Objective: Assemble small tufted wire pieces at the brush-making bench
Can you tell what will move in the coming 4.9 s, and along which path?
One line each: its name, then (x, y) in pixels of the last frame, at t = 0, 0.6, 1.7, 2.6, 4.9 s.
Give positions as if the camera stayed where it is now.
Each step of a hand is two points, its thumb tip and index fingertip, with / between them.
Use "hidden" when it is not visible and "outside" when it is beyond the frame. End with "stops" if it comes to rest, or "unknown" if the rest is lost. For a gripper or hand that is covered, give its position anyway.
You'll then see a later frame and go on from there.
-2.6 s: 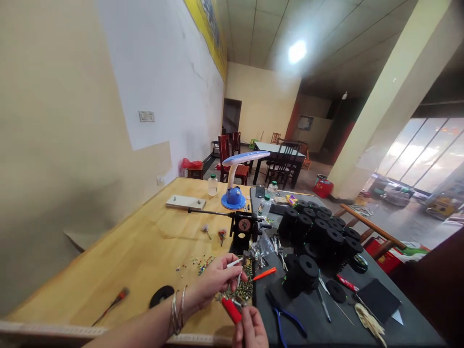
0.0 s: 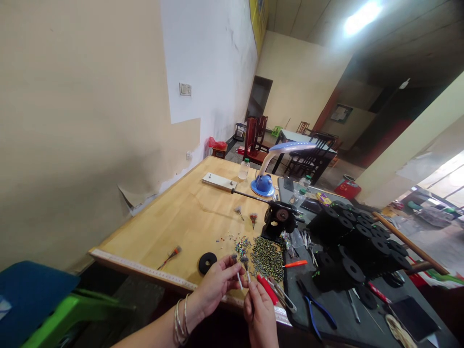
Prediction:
left hand: (244, 265)/(241, 267) (245, 265)/(242, 268) (250, 267)/(247, 264) (250, 267)/(246, 266) (315, 252)/(307, 254)

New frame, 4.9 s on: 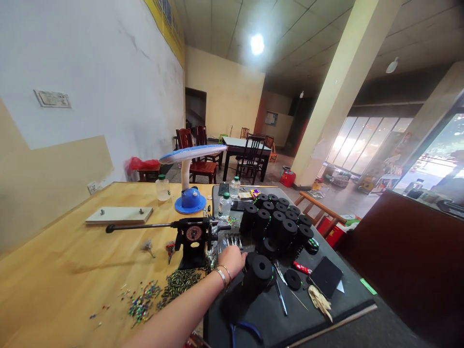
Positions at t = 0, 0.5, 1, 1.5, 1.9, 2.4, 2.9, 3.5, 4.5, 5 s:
gray tufted wire piece: hidden hidden hidden (144, 335) (138, 339) (126, 335) (111, 340) outside outside outside
short white tube: hidden hidden (189, 313) outside outside outside outside outside outside outside
short white tube: hidden hidden (197, 302) outside (153, 344) (178, 321) (225, 260) hidden hidden hidden
left hand: (245, 254)/(239, 260) (242, 252)/(239, 257) (201, 294)/(193, 298) (141, 347)/outside (131, 346)/outside (127, 340)/(131, 345) outside outside outside outside

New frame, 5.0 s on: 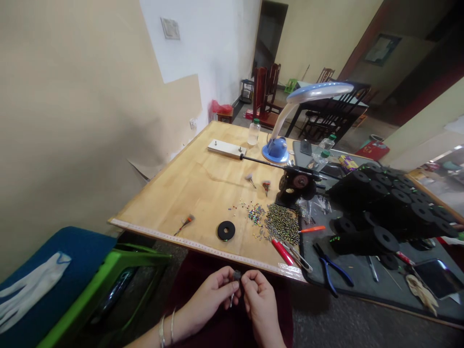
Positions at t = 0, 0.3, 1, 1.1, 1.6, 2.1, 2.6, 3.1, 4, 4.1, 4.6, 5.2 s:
gray tufted wire piece: (236, 277) (230, 274) (227, 273) (228, 273) (232, 278) (234, 278) (240, 277) (240, 273) (238, 278) (242, 278) (249, 272) (255, 240)
short white tube: (232, 299) hidden hidden hidden hidden hidden hidden hidden (238, 304) (243, 304) hidden hidden
left hand: (243, 282)/(238, 287) (239, 279)/(234, 284) (238, 276)/(231, 283) (238, 277)/(232, 283) (239, 281)/(234, 288) (241, 282)/(237, 289) (246, 281)/(243, 288) (250, 276)/(250, 283) (257, 281)/(251, 286) (261, 282)/(254, 284) (264, 277)/(257, 285) (256, 244)/(258, 246)
right hand: (244, 274)/(242, 283) (242, 277)/(241, 287) (237, 279)/(240, 292) (238, 278)/(240, 291) (242, 276)/(239, 284) (250, 271)/(247, 281) (255, 274)/(253, 283) (249, 285)/(250, 293) (268, 284)/(264, 296) (266, 287)/(263, 296) (269, 281)/(260, 267) (275, 273)/(270, 279)

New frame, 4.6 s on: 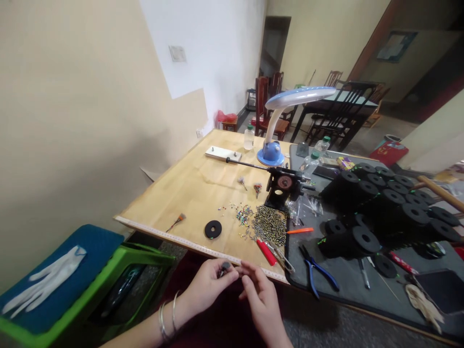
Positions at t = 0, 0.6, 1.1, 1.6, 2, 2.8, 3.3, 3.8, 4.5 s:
gray tufted wire piece: (225, 268) (238, 239) (233, 246) (227, 255) (217, 260) (216, 260) (216, 261) (217, 264) (219, 270)
left hand: (239, 273)/(233, 281) (238, 242)/(240, 245) (247, 236)/(246, 241) (240, 263)/(237, 261) (231, 268)/(227, 264) (231, 267)/(226, 265) (231, 267)/(227, 266) (229, 269)/(228, 269) (225, 273)/(230, 272)
right hand: (244, 277)/(240, 265) (251, 270)/(250, 278) (254, 270)/(251, 279) (241, 271)/(238, 279) (230, 272)/(229, 284) stops

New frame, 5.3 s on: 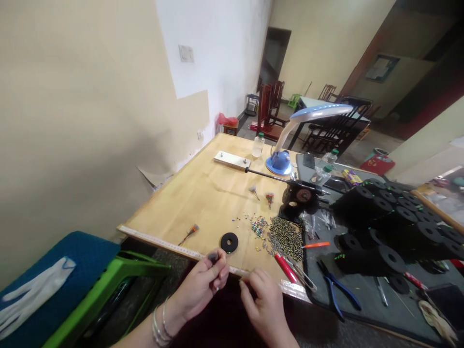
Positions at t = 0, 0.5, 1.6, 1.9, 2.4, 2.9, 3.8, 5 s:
gray tufted wire piece: (213, 258) (164, 242) (213, 272) (214, 270) (217, 275) (223, 288) (221, 282) (221, 283)
short white tube: hidden hidden hidden hidden (217, 299) (219, 314) hidden hidden
left hand: (228, 258)/(222, 265) (181, 241)/(178, 245) (228, 274)/(224, 284) (230, 274)/(226, 279) (230, 279)/(226, 286) (232, 292)/(228, 309) (232, 287)/(226, 294) (230, 287)/(226, 294)
right hand: (242, 283)/(241, 291) (247, 257)/(245, 262) (235, 287)/(234, 265) (226, 290)/(223, 285) (234, 283)/(236, 293) (234, 283)/(233, 293) (234, 283)/(233, 296) (231, 284)/(231, 299)

